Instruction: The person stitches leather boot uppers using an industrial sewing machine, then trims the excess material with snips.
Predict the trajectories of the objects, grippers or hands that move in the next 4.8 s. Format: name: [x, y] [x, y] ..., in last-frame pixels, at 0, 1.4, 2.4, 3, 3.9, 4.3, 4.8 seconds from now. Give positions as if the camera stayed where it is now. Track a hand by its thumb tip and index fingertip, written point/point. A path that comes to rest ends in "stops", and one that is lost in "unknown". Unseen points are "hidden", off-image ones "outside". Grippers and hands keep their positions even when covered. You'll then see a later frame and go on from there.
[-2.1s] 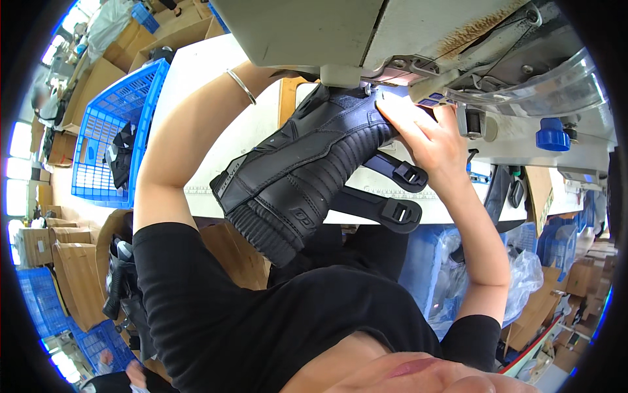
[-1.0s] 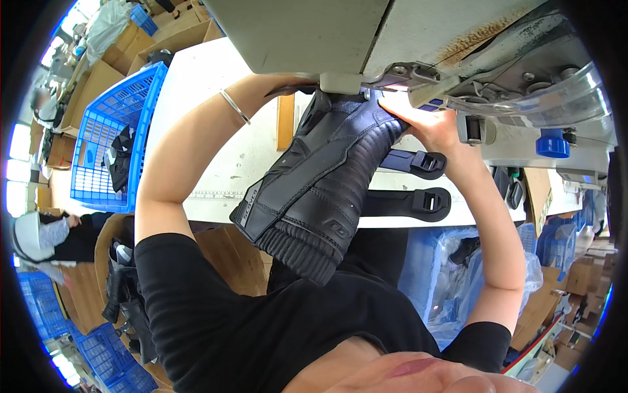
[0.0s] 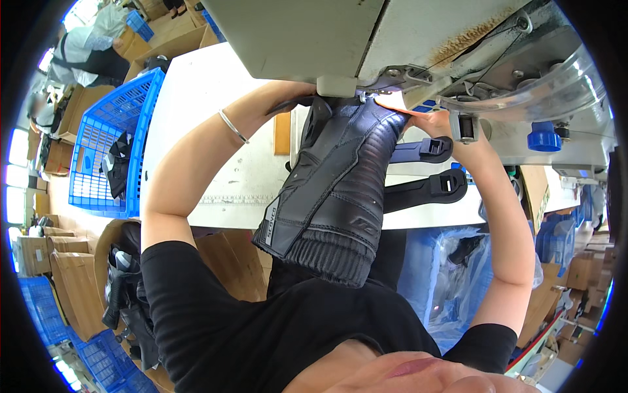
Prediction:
black leather boot upper with buckle straps: [339, 177] [352, 172] [365, 165] [394, 124] [404, 131] stops
left hand: [351, 81]/[353, 79] [351, 79]/[354, 79] [335, 75]/[331, 75] [349, 89]/[350, 83] [342, 100]/[346, 83] [335, 102]/[342, 84] [336, 98]/[342, 85]
right hand: [420, 123]/[403, 124] [422, 111]/[426, 110] [455, 107]/[448, 96] [491, 100]/[487, 95] [603, 165]/[598, 158] [609, 161]/[603, 156] [609, 167]/[603, 161]

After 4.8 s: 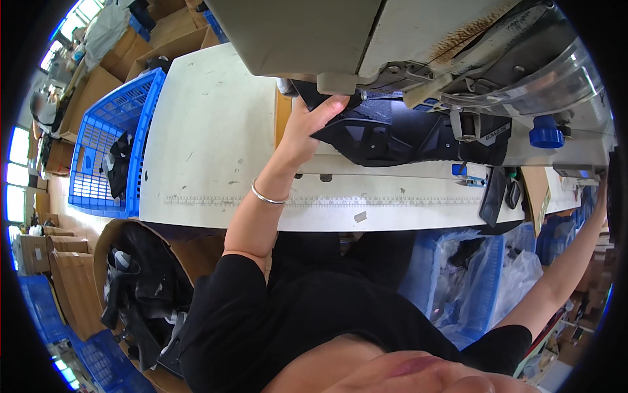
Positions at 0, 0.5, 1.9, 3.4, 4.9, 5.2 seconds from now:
black leather boot upper with buckle straps: [404, 134] [405, 131] [381, 123] [360, 120] [365, 120] [367, 120]
left hand: [337, 99]/[343, 86] [337, 101]/[343, 86] [341, 111]/[343, 109] [359, 136]/[369, 122] [358, 136]/[362, 124] [358, 135]/[362, 124]
right hand: [609, 167]/[603, 162] [604, 175]/[598, 166] [474, 111]/[495, 99] [601, 160]/[598, 157] [420, 119]/[413, 114] [418, 120]/[411, 113]

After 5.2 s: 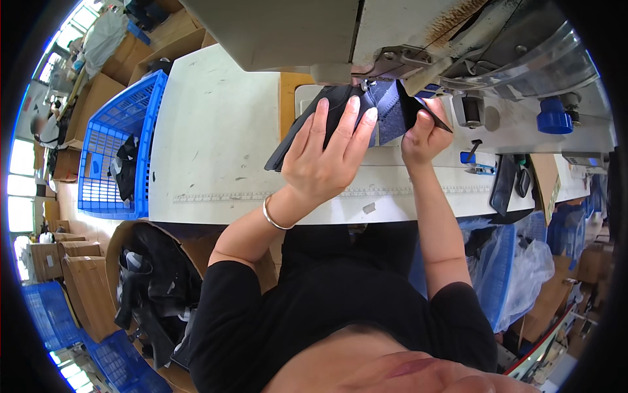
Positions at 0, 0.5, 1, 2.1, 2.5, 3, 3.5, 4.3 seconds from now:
left hand: [362, 126]/[365, 114] [359, 124]/[364, 112] [356, 121]/[363, 109] [341, 108]/[353, 103] [346, 110]/[352, 102] [345, 114]/[361, 104] stops
right hand: [423, 108]/[416, 101] [419, 108]/[413, 101] [423, 99]/[418, 107] [413, 105]/[415, 105] [412, 96]/[416, 102] [412, 146]/[438, 116] [601, 157]/[601, 158] unknown

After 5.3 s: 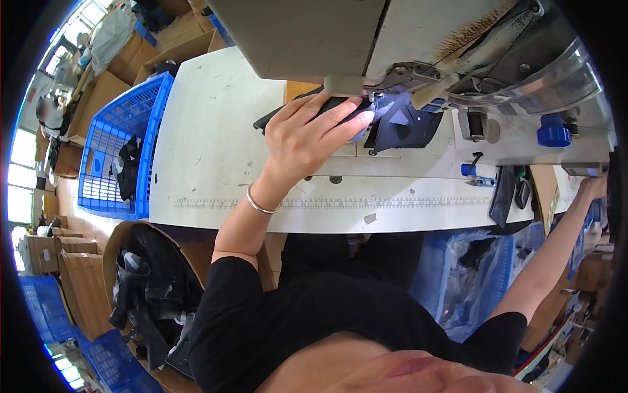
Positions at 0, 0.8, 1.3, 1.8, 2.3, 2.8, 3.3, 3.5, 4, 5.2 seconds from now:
black leather boot upper with buckle straps: [378, 118] [373, 116] [372, 116] [363, 109] [341, 113] [234, 93] [240, 131] [248, 134] [221, 126] [133, 276]
left hand: [350, 120]/[363, 115] [347, 116]/[357, 109] [345, 112]/[355, 106] [332, 114]/[353, 106] [341, 79]/[347, 84] [231, 115]/[233, 109] [228, 181]/[220, 163] [232, 183]/[226, 167] [204, 200]/[198, 179] [89, 234]/[87, 229]
right hand: [608, 169]/[607, 165] [409, 129]/[418, 112] [421, 121]/[423, 115] [415, 106]/[419, 106] [407, 100]/[410, 95] [359, 158]/[350, 150] [262, 157]/[254, 160] [267, 158]/[260, 162] [275, 152]/[271, 163] [222, 207]/[210, 200]

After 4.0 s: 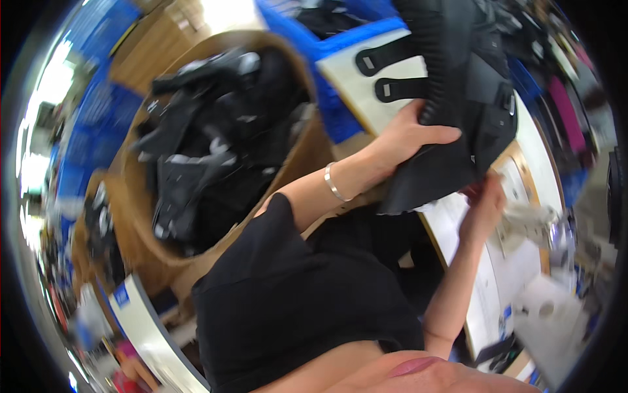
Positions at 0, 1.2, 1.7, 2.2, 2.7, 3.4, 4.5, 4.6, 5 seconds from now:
black leather boot upper with buckle straps: [459, 98] [222, 75] stops
black leather boot upper with grey lining: [328, 14] [328, 14] [328, 14] [334, 11] outside [455, 233] [439, 258] [437, 259] [432, 259]
left hand: [455, 132]/[442, 108] [242, 5]/[244, 1] [298, 24]/[291, 20] outside outside [483, 197]/[480, 187] [496, 246]/[488, 235] [496, 248]/[484, 236] [504, 247]/[485, 234]
right hand: [492, 170]/[475, 167] [396, 134]/[396, 119] [384, 119]/[384, 92] [386, 112]/[387, 90] [405, 125]/[410, 108] [501, 287]/[510, 284] [461, 304]/[470, 286] [455, 305]/[462, 287] [447, 297]/[452, 293]

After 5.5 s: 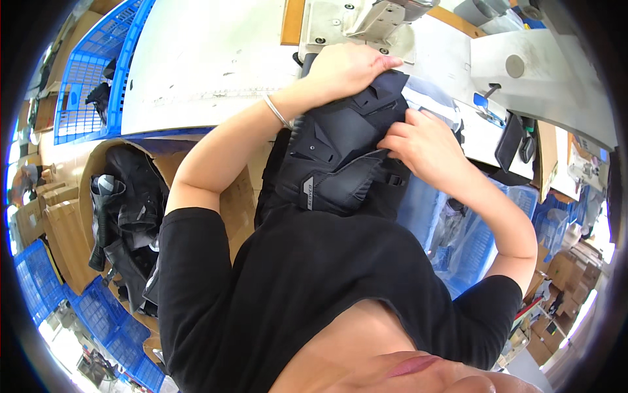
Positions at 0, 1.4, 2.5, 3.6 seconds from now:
black leather boot upper with grey lining: [348, 142] [365, 144] [352, 138] [329, 122]
left hand: [397, 66]/[371, 71] [353, 160]/[367, 96] [382, 90]/[380, 74] [329, 75]/[326, 81]
right hand: [398, 151]/[389, 145] [446, 175]/[453, 119] [408, 96]/[409, 89] [332, 96]/[336, 95]

